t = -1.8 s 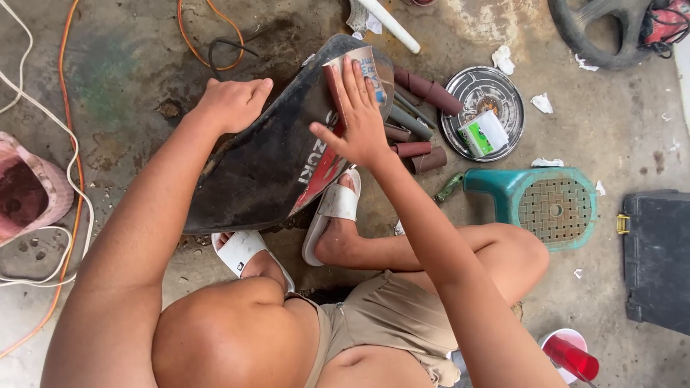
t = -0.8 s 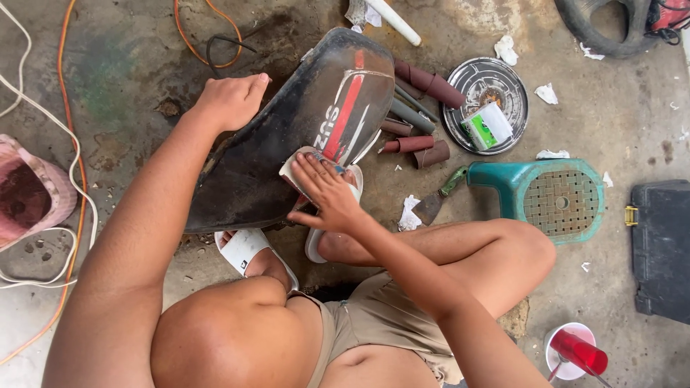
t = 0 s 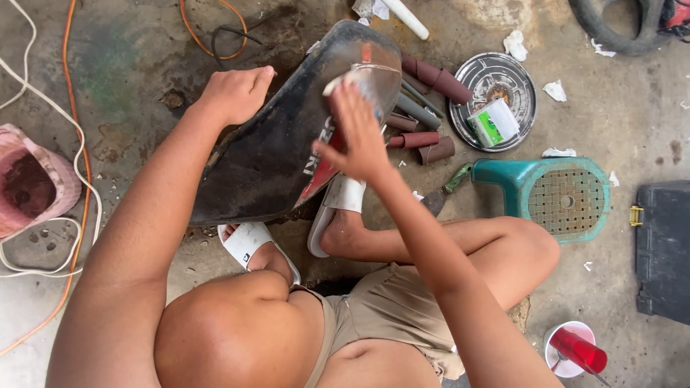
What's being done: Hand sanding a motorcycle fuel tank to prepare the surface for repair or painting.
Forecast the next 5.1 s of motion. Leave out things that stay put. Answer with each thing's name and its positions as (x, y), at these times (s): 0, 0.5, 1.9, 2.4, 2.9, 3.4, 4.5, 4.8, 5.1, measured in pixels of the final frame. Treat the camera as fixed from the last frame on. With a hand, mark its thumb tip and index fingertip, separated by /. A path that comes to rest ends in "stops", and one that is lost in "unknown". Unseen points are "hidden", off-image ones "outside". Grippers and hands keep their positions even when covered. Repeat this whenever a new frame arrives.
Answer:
folded sandpaper sheet: (347, 92) (329, 129) (345, 80) (341, 94) (322, 136) (320, 157) (337, 94) (322, 132) (347, 88)
left hand: (267, 72)/(266, 78) (264, 72)/(259, 85) (266, 72)/(261, 86) (268, 72)/(262, 89) (267, 74)/(256, 95) (268, 72)/(256, 97) (267, 74)/(256, 100) (267, 73)/(257, 96) (268, 69)/(264, 94)
right hand: (313, 144)/(336, 88) (302, 181)/(315, 126) (299, 127)/(328, 69) (299, 139)/(325, 87) (298, 181)/(305, 135) (291, 200)/(303, 149) (294, 149)/(322, 89) (301, 183)/(305, 134) (300, 143)/(330, 83)

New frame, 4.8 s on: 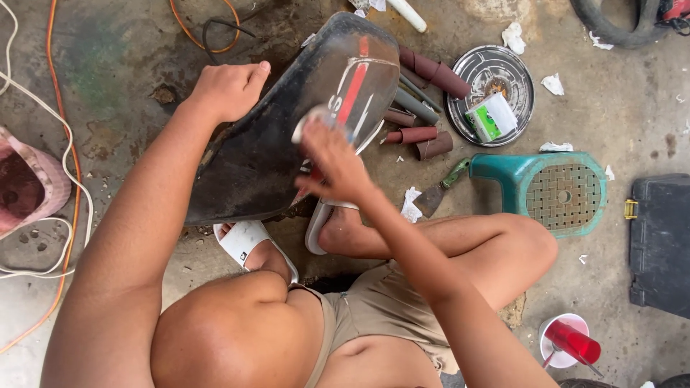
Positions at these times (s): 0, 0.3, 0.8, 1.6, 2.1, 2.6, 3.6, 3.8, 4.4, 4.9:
folded sandpaper sheet: (319, 127) (345, 83) (348, 72) (320, 127) (330, 109) (347, 91) (359, 72) (344, 93) (347, 86) (342, 79)
right hand: (298, 179)/(302, 130) (296, 140)/(327, 78) (299, 118)/(329, 61) (281, 182)/(303, 123) (287, 158)/(312, 100) (295, 142)/(331, 83) (313, 114)/(341, 60) (297, 141)/(328, 84) (295, 130)/(330, 74) (293, 122)/(326, 64)

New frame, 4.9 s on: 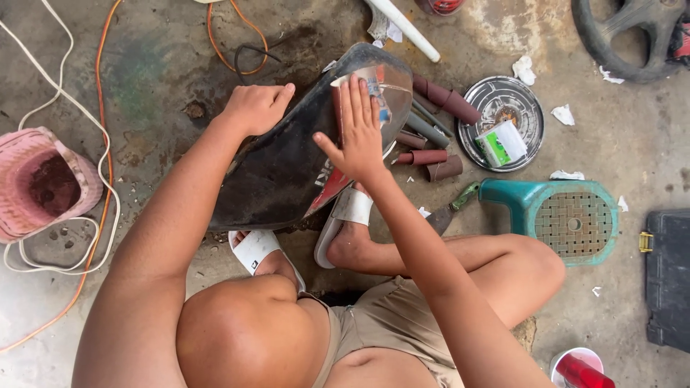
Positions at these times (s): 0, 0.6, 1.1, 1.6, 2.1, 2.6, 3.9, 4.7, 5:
folded sandpaper sheet: (358, 97) (358, 102) (334, 156) (338, 155) (341, 151) (353, 128) (333, 156) (340, 147) (353, 109)
left hand: (289, 81)/(267, 113) (292, 85)/(279, 113) (297, 89)/(292, 97) (296, 91)/(291, 100) (291, 92)/(285, 100) (292, 91)/(283, 117) (295, 88)/(289, 104) (295, 84)/(286, 111) (296, 92)/(284, 110)
right hand: (311, 135)/(344, 83) (329, 143)/(334, 97) (336, 176)/(311, 160) (361, 169)/(329, 169) (309, 183)/(303, 159) (331, 129)/(338, 91) (308, 162)/(324, 123) (314, 149)/(333, 109) (326, 108)/(356, 71)

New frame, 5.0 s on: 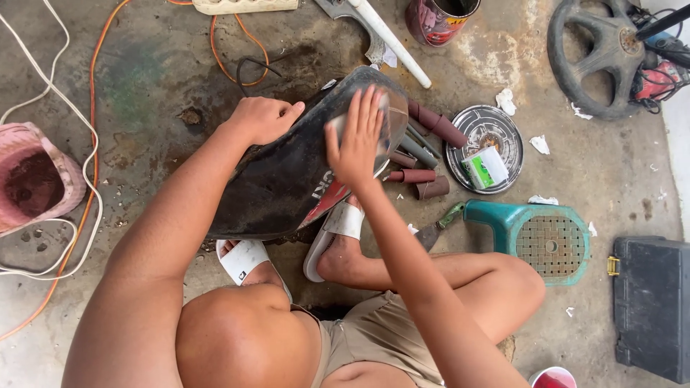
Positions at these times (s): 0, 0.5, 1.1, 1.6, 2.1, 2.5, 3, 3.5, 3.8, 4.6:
folded sandpaper sheet: (354, 127) (367, 104) (363, 114) (318, 188) (332, 162) (356, 131) (315, 205) (366, 119) (314, 204) (312, 199)
right hand: (327, 124)/(359, 92) (344, 101)/(373, 69) (338, 112)/(364, 78) (297, 202)/(304, 167) (309, 164)/(329, 130) (333, 131)/(360, 101) (290, 221)/(300, 188) (341, 119)/(365, 85) (290, 223)/(295, 191) (290, 218)/(290, 188)

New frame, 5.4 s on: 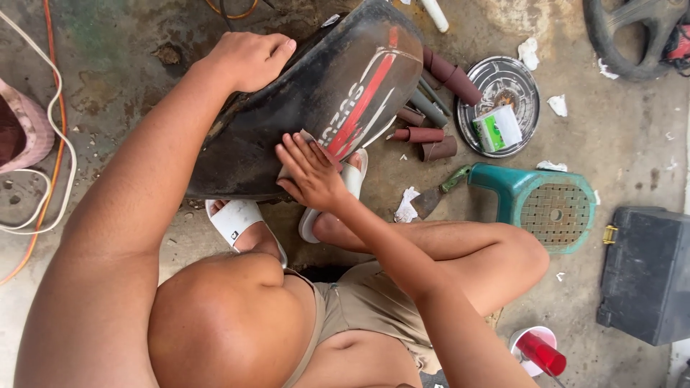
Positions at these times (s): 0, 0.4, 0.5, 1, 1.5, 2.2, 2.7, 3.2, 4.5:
folded sandpaper sheet: (305, 158) (379, 49) (362, 54) (327, 111) (331, 104) (372, 57) (309, 152) (357, 61) (310, 166)
right hand: (279, 180)/(281, 145) (340, 52)/(365, 9) (331, 61)/(357, 15) (296, 135)/(305, 94) (300, 120)/(314, 80) (337, 53)/(355, 15) (281, 176)/(279, 144) (323, 68)/(344, 19) (289, 185)/(288, 166)

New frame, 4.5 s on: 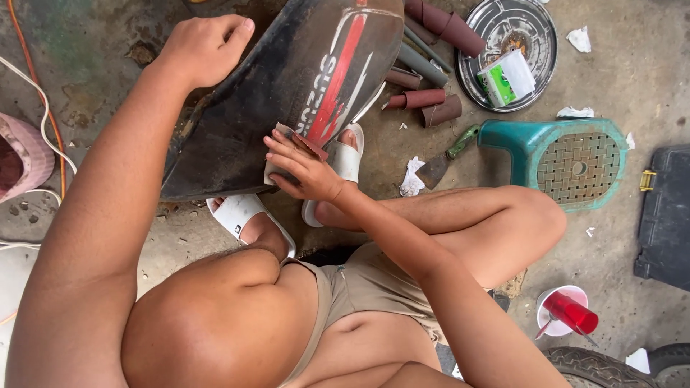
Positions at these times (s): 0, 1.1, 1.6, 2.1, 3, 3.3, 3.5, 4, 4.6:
folded sandpaper sheet: (292, 153) (336, 52) (353, 44) (301, 104) (321, 57) (310, 98) (329, 36) (312, 63) (314, 116)
right hand: (274, 174)/(268, 156) (309, 96)/(309, 51) (305, 108)/(337, 33) (291, 165)/(279, 98) (300, 129)/(302, 55) (308, 152)/(286, 95) (308, 125)/(307, 43) (304, 138)/(290, 66) (294, 178)/(297, 110)

